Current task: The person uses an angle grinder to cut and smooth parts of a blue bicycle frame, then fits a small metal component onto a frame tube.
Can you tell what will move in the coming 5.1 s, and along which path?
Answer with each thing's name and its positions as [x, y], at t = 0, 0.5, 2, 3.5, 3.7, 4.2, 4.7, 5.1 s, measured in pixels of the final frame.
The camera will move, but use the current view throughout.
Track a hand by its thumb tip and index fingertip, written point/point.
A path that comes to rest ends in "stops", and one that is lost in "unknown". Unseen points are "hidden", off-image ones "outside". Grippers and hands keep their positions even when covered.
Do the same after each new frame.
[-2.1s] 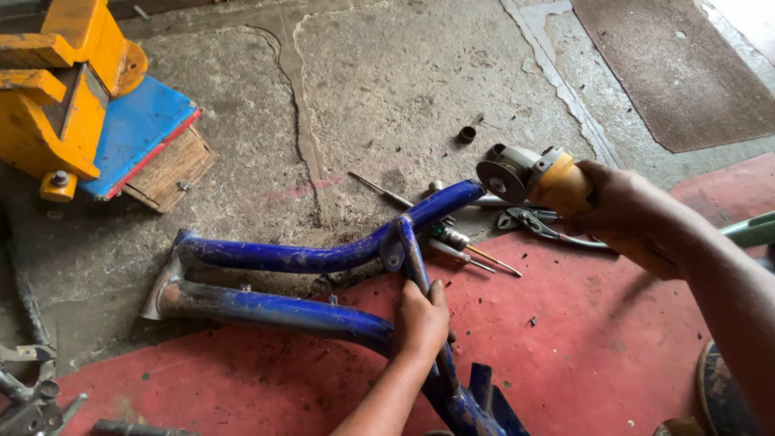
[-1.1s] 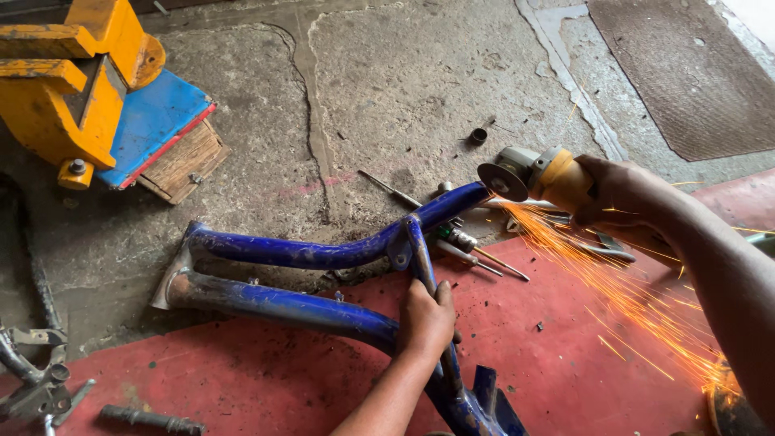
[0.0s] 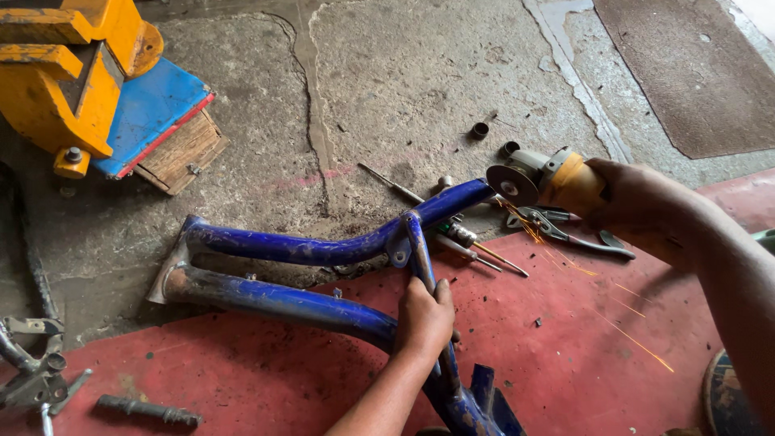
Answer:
blue bicycle frame: [406, 229] [405, 229] [406, 229] [395, 255] [355, 272] outside hidden hidden
yellow angle grinder: [580, 187] [569, 176] [585, 193] [603, 173] [624, 123] [774, 50] outside hidden
left hand: [448, 279]/[439, 290] [449, 279]/[440, 293] [448, 279]/[438, 293] [437, 235]/[412, 217] [417, 250]/[392, 227] unknown
right hand: [581, 230]/[574, 181] [573, 218]/[563, 162] [575, 212]/[577, 162] [567, 184]/[601, 140] [577, 136]/[618, 87] [704, 78]/[735, 11] outside unknown

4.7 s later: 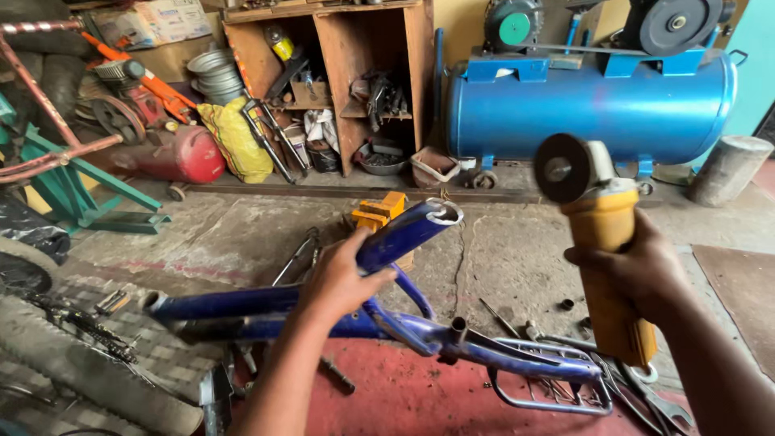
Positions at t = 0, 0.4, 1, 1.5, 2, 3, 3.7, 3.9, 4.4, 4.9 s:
blue bicycle frame: [366, 303] [347, 312] [344, 312] [343, 310] [343, 309] [388, 288] stops
yellow angle grinder: [605, 248] [540, 221] [543, 175] [527, 170] [525, 233] [558, 237] [595, 146] [595, 155] [593, 153] [603, 169]
left hand: [394, 276]/[372, 233] [364, 281]/[351, 237] [367, 284]/[356, 242] [366, 284]/[355, 243] [360, 279]/[351, 242] [409, 254]/[387, 239] [414, 263]/[391, 234] stops
right hand: [572, 256]/[602, 219] [526, 260]/[538, 188] [526, 193]/[503, 132] [517, 180]/[472, 132] [526, 268]/[522, 200] [522, 272]/[559, 207] [585, 154]/[556, 97] [587, 167]/[562, 110] [584, 164]/[555, 104] [597, 176]/[569, 121]

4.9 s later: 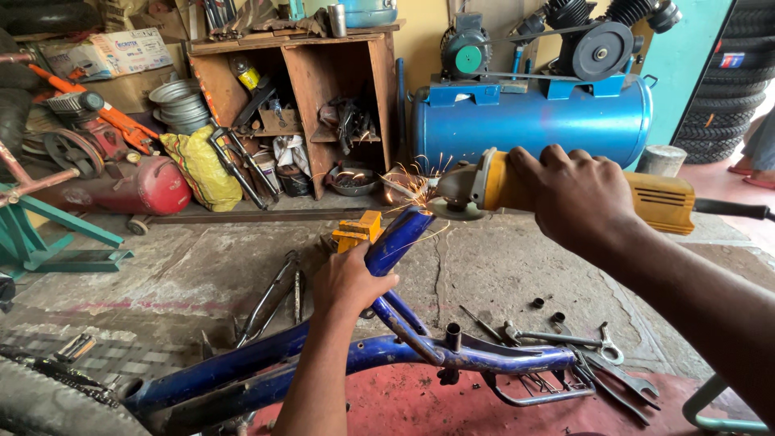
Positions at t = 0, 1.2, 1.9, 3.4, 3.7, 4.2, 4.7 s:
blue bicycle frame: [379, 305] [376, 307] [370, 304] [313, 392] [307, 380] stops
yellow angle grinder: [545, 188] [519, 184] [525, 207] [506, 274] [510, 276] [526, 269] [545, 271]
left hand: [394, 280]/[374, 257] [393, 280]/[371, 262] [388, 275]/[366, 260] [330, 374]/[314, 334] [318, 362]/[299, 302] [507, 357]/[528, 305] [553, 367]/[547, 324]
right hand: [541, 194]/[515, 152] [517, 191]/[492, 145] [531, 219]/[514, 174] [492, 276]/[506, 257] [496, 272]/[506, 258] [515, 255]/[512, 261] [528, 254]/[527, 263]

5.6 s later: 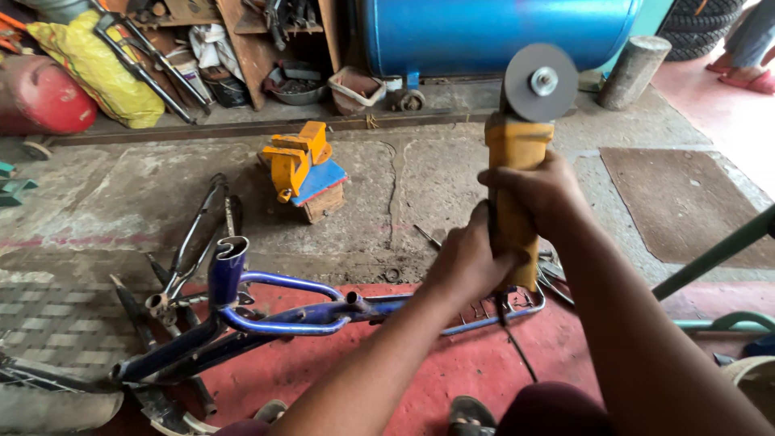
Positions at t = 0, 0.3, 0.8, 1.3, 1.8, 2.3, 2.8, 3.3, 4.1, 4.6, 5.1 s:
blue bicycle frame: [224, 316] [224, 316] [224, 316] [224, 316] [224, 316] [220, 300] [251, 233] [309, 226] [319, 252] [377, 287] [371, 282]
yellow angle grinder: [517, 176] [551, 280] [568, 366] [562, 341] [531, 342] stops
small metal shaft piece with green end: hidden hidden hidden hidden hidden [452, 259] [452, 259] [452, 259] [462, 244] [374, 167] [375, 190]
left hand: [528, 261]/[490, 206] [489, 241]/[467, 210] [432, 196]/[413, 175] [323, 153]/[299, 135] [246, 266]/[190, 214] [244, 256]/[231, 239] [265, 158]/[229, 156] [309, 180]/[276, 186] [329, 225]/[307, 222] [393, 259]/[364, 257] [336, 185]/[338, 195]
right hand: [488, 179]/[503, 162] [527, 275]/[539, 258] [548, 375]/[561, 365] [537, 345]/[559, 334] [402, 238]/[397, 207] [372, 319]/[366, 294] [420, 195]/[427, 172] [474, 260]/[478, 252] [474, 261]/[483, 264] [410, 175]/[407, 170] [405, 197]/[400, 187]

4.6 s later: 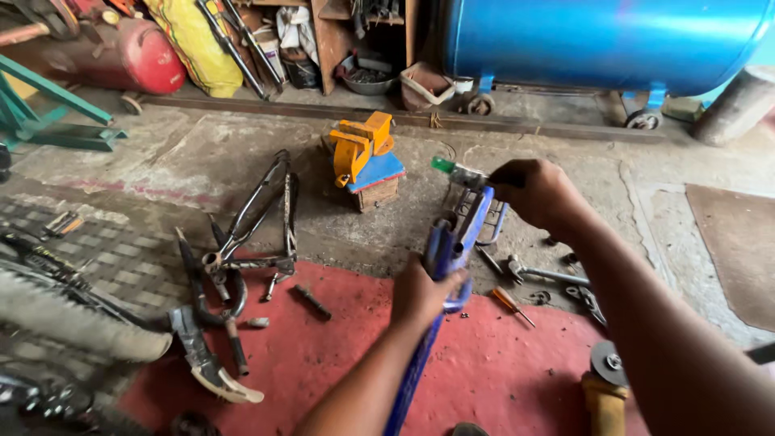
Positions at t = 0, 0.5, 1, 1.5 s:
small metal shaft piece with green end: [467, 177] [468, 200] [454, 208] [445, 211]
left hand: [466, 272]/[434, 264] [427, 189]/[423, 199] [433, 197]/[430, 198] [434, 203]/[434, 199]
right hand: [501, 191]/[497, 185] [495, 212]/[490, 202] [484, 219]/[481, 210] [476, 224]/[476, 214]

